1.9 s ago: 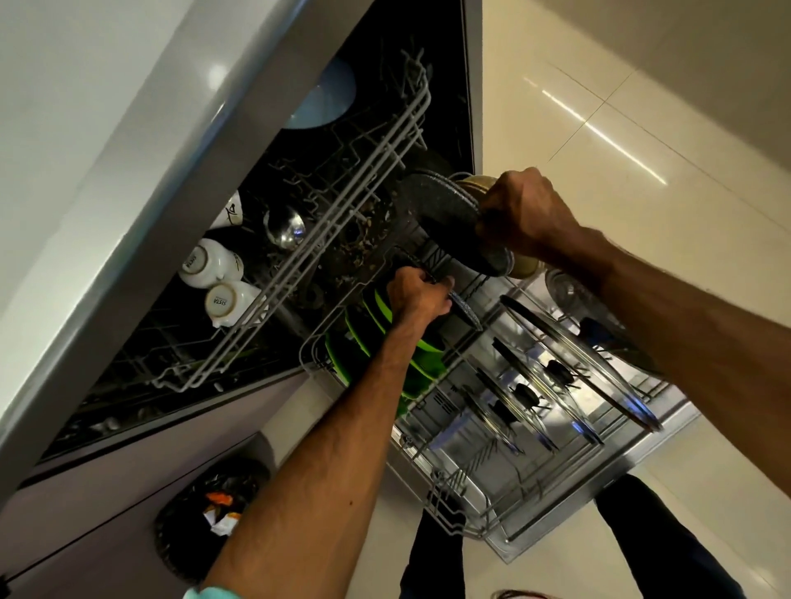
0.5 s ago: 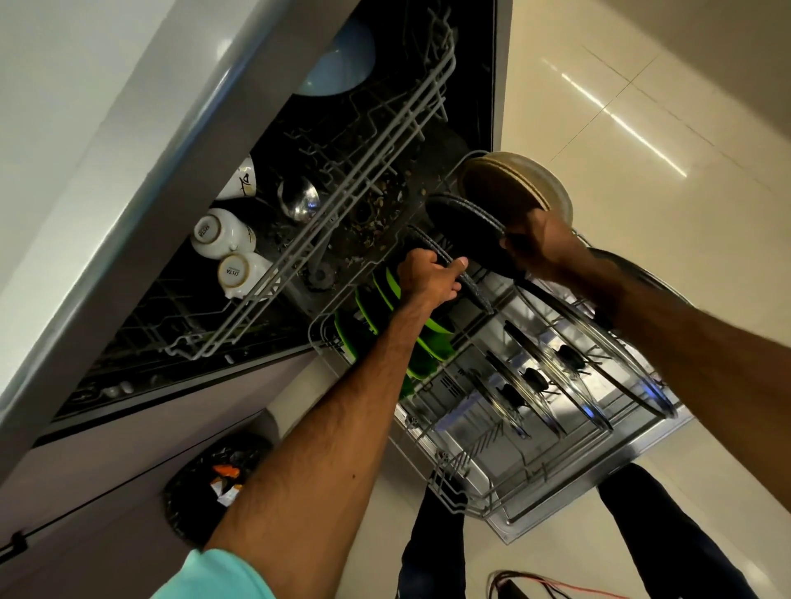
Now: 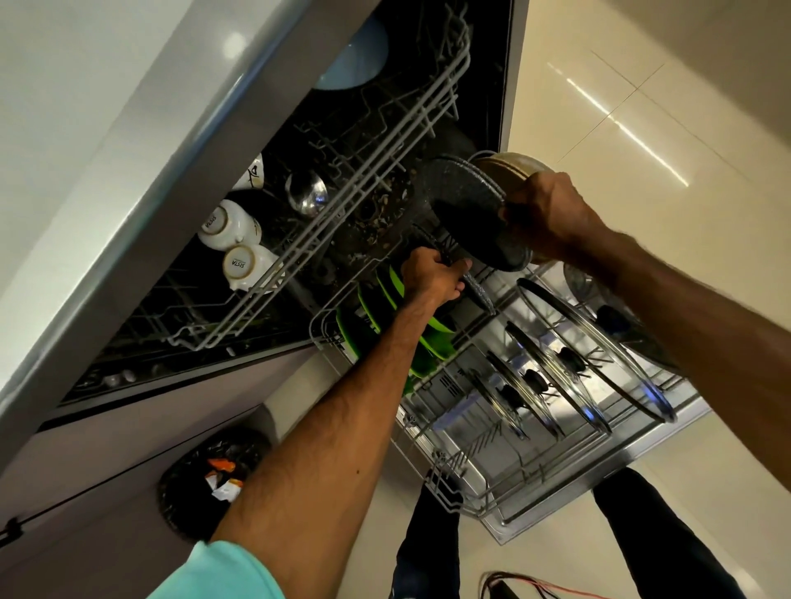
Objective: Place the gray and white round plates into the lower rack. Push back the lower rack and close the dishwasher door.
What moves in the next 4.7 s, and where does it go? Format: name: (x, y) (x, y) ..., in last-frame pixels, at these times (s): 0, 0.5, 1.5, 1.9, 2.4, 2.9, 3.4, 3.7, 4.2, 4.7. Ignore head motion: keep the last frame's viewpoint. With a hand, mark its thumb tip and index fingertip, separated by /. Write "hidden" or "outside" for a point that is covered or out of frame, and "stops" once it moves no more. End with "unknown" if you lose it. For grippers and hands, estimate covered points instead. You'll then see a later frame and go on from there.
dark speckled round plate: (473, 212) (472, 226) (469, 249) (474, 248) (485, 250) stops
lower wire dishwasher rack: (480, 343) (480, 343) (480, 343) (480, 343) (480, 343) (480, 343) (480, 343) (480, 343) (480, 331) (433, 276)
left hand: (469, 263)/(451, 269) (467, 264)/(452, 270) (464, 268)/(448, 268) (472, 257)/(448, 255) (469, 297)/(475, 298) (544, 421)/(553, 418) (572, 544)/(589, 548) (545, 489)/(551, 496) (537, 470)/(536, 464) (482, 409)/(481, 405)
right hand: (509, 206)/(505, 194) (500, 221)/(501, 222) (488, 248)/(493, 245) (490, 250)/(496, 248) (537, 272)/(534, 275) (588, 426)/(573, 434) (643, 534)/(637, 529) (634, 461)/(623, 463) (632, 414)/(611, 407) (573, 353)/(551, 352)

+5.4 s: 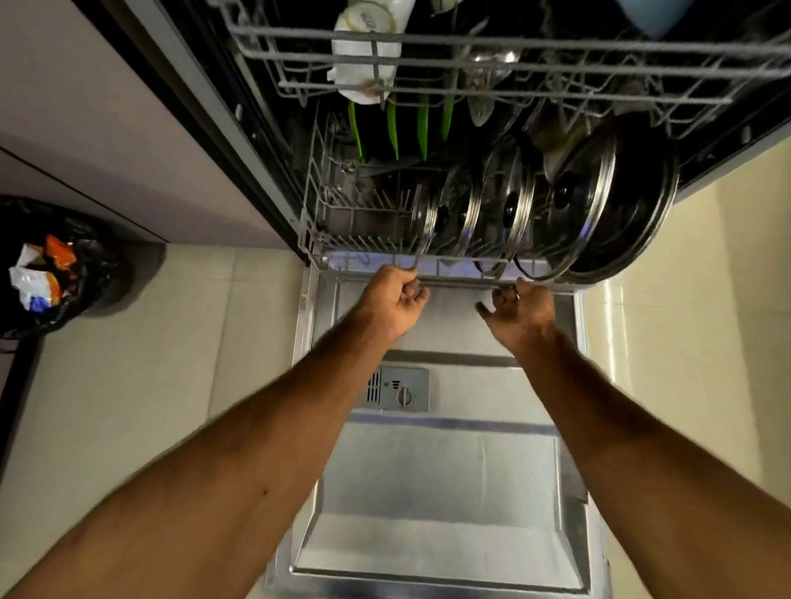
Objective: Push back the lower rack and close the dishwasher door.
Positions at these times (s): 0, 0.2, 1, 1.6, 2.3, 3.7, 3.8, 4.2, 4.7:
stainless steel dishwasher door: (442, 414) (442, 414) (442, 414) (442, 414) (448, 413) (547, 200) (549, 188) (527, 156) (514, 153)
left hand: (419, 281)/(419, 276) (422, 246)/(416, 238) (395, 296)/(402, 274) outside (373, 589)/(390, 574) (570, 301)/outside (508, 297)/outside (419, 139)/outside (402, 85)/outside
right hand: (513, 286)/(511, 280) (502, 243)/(504, 233) (469, 305)/(469, 286) outside (501, 587)/(472, 566) unknown

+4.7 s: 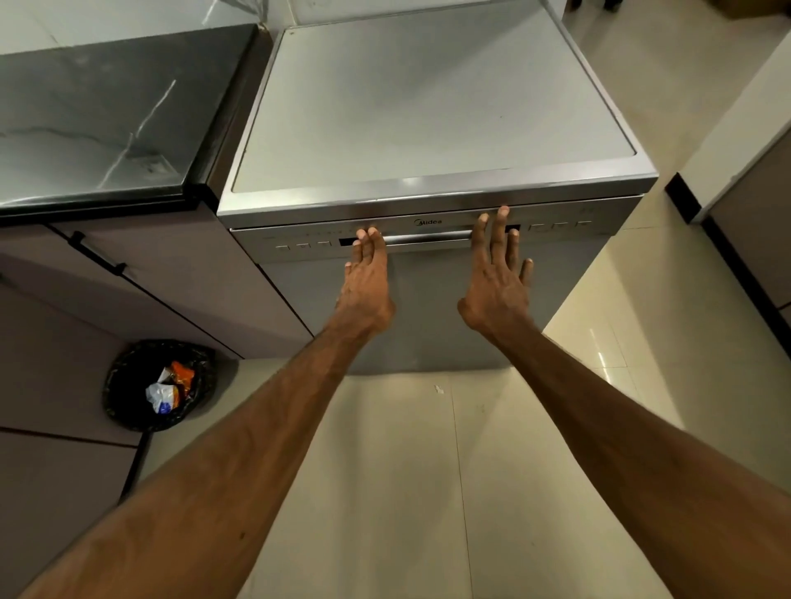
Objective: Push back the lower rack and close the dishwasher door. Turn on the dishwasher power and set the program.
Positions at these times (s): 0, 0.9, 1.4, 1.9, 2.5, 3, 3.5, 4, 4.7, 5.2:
left hand: (374, 301)/(368, 230) (306, 277)/(327, 225) (181, 93)/(206, 55) outside outside outside outside outside outside (144, 7)/(168, 7)
right hand: (472, 298)/(490, 216) (425, 326)/(431, 249) (310, 161)/(329, 80) outside outside outside outside outside outside (294, 38)/(298, 25)

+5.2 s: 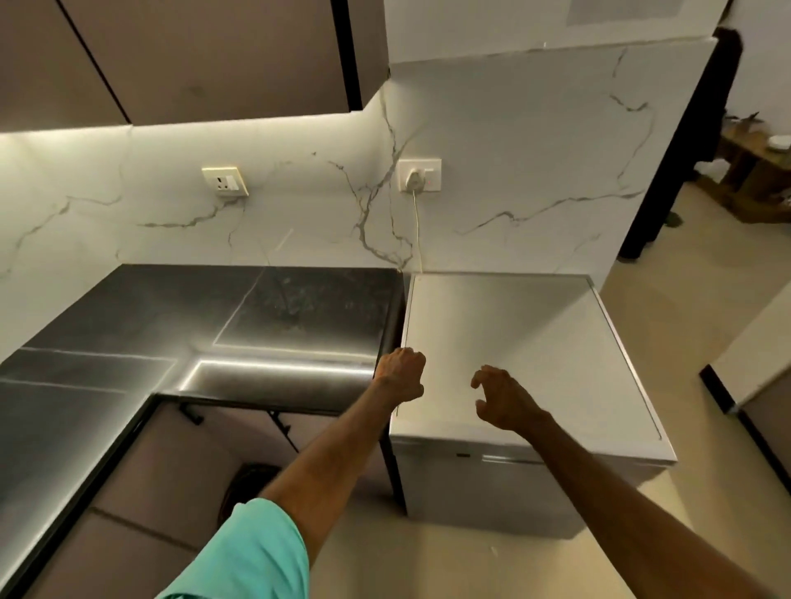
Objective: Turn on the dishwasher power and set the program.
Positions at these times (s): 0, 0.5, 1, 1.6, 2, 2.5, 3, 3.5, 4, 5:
left hand: (411, 381)/(414, 370) (409, 474)/(411, 424) (426, 471)/(424, 428) (419, 462)/(420, 440) (427, 471)/(419, 438) (432, 469)/(417, 440) (433, 468)/(418, 441) (432, 468)/(418, 441) (432, 471)/(418, 439) (439, 469)/(426, 433)
right hand: (481, 406)/(478, 390) (481, 494)/(491, 440) (450, 474)/(477, 435) (451, 474)/(477, 442) (460, 472)/(477, 445) (462, 472)/(479, 447) (462, 472)/(480, 446) (462, 471)/(479, 447) (463, 471)/(479, 446) (449, 469)/(472, 432)

